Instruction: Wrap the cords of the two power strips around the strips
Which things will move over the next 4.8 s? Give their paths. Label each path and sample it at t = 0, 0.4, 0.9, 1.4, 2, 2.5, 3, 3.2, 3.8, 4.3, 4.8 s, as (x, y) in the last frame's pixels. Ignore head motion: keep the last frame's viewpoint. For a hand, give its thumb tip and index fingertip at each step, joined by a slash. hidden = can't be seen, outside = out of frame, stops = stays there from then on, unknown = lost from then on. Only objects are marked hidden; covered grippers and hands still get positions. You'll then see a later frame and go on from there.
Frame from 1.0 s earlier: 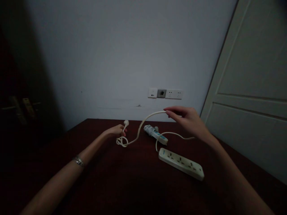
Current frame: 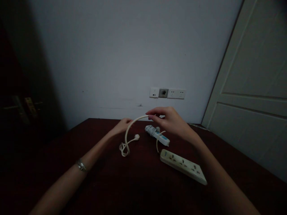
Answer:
large white power strip with cord: (183, 166) (182, 161) (180, 158) (178, 158) (180, 160) (182, 161) (178, 159) (181, 161) (176, 161) stops
left hand: (136, 124)/(136, 127) (143, 107)/(146, 112) (154, 122)/(153, 116) (159, 122)/(159, 126) (158, 127)/(155, 130) (154, 125)/(153, 123) (151, 117)/(149, 118) (151, 118)/(149, 115) (152, 119)/(151, 122) (143, 118)/(143, 123) (142, 120)/(140, 125)
right hand: (150, 116)/(145, 115) (157, 115)/(155, 108) (167, 101)/(170, 111) (153, 112)/(155, 106) (160, 114)/(156, 110) (172, 112)/(170, 110) (150, 133)/(154, 126) (144, 137)/(149, 127) (141, 138)/(142, 139) (140, 138)/(140, 140) (144, 136)/(143, 140)

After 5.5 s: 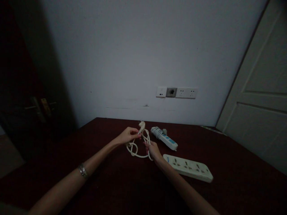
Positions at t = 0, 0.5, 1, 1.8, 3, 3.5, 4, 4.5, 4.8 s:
large white power strip with cord: (187, 168) (189, 167) (188, 163) (190, 162) (192, 164) stops
left hand: (142, 136)/(141, 138) (144, 143)/(140, 142) (142, 144)/(140, 147) (143, 150)/(145, 144) (146, 144)/(149, 140) (150, 144)/(149, 145) (145, 152)/(148, 148) (148, 148)/(149, 146) (148, 148)/(149, 146)
right hand: (143, 142)/(144, 144) (143, 152)/(141, 151) (147, 149)/(147, 139) (149, 147)/(147, 142) (150, 151)/(146, 147) (151, 152)/(147, 142) (149, 154)/(146, 148) (150, 154)/(152, 150) (152, 151)/(151, 147)

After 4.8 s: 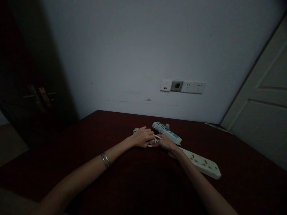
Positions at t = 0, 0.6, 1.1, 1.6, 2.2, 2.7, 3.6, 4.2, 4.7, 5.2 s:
large white power strip with cord: (195, 161) (195, 161) (195, 161) (194, 160) (194, 160) (194, 160) (191, 159) (194, 158) (186, 154) (188, 154)
left hand: (149, 142)/(151, 140) (149, 141)/(150, 141) (148, 140)/(150, 142) (145, 136)/(148, 137) (147, 137)/(148, 137) (149, 137)/(147, 133) (157, 139)/(154, 134) (151, 143)/(151, 127) (152, 138)/(153, 119) (153, 126)/(152, 119)
right hand: (154, 146)/(152, 141) (154, 148)/(153, 141) (155, 147)/(149, 138) (155, 148)/(150, 137) (154, 140)/(151, 136) (154, 141)/(152, 133) (158, 136)/(154, 132) (151, 139)/(153, 134) (157, 130)/(158, 127) (159, 124)/(159, 120)

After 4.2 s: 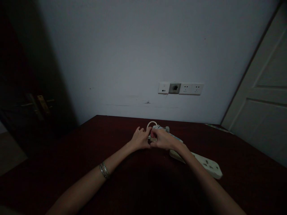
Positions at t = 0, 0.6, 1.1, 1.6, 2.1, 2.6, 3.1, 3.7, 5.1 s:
large white power strip with cord: (196, 162) (188, 158) (189, 158) (191, 160) (201, 162) (198, 163) (190, 160) stops
left hand: (152, 147)/(151, 130) (152, 142)/(152, 122) (153, 130)/(152, 123) (156, 128)/(158, 128) (155, 124)/(158, 128) (155, 130)/(156, 134) (159, 134)/(160, 136) (165, 144)/(166, 140) (157, 142)/(166, 141)
right hand: (152, 144)/(153, 139) (157, 134)/(158, 131) (158, 128)/(158, 124) (158, 123)/(160, 117) (159, 120)/(161, 116) (152, 122)/(156, 116) (155, 115)/(163, 114) (165, 114)/(173, 117) (200, 153)/(196, 150)

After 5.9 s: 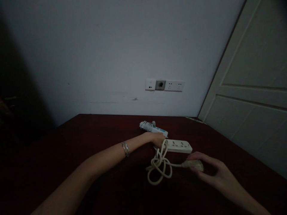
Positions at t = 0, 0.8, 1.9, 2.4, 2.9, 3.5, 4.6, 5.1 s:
large white power strip with cord: (175, 146) (162, 141) (146, 130) (149, 126) (137, 127) (144, 119) (145, 123) (135, 122)
left hand: (162, 151)/(162, 148) (139, 144)/(153, 130) (141, 131)/(141, 117) (137, 112)/(134, 103) (119, 108)/(122, 103) (136, 119)/(138, 121) (143, 121)/(138, 113) (131, 111)/(135, 113)
right hand: (191, 167)/(187, 163) (172, 127)/(171, 126) (145, 133)/(145, 123) (143, 121)/(151, 113) (136, 119)/(141, 112) (144, 110)/(149, 106) (145, 111)/(147, 107) (146, 106)/(149, 103)

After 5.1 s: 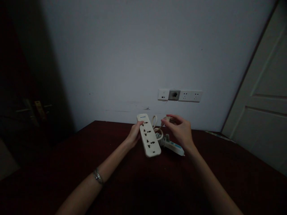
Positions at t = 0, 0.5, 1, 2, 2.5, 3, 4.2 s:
large white power strip with cord: (148, 135) (143, 139) (153, 151) (160, 168) (146, 142) (134, 137) (131, 138)
left hand: (144, 122)/(148, 125) (148, 126)/(150, 131) (162, 136)/(162, 138) (168, 149)/(171, 149) (147, 130)/(149, 132) (137, 126)/(138, 128) (135, 126)/(135, 129)
right hand: (162, 120)/(165, 116) (175, 113)/(177, 111) (166, 115)/(165, 117) (153, 128)/(158, 131) (162, 127)/(161, 131) (150, 143)/(149, 144) (153, 145)/(153, 146)

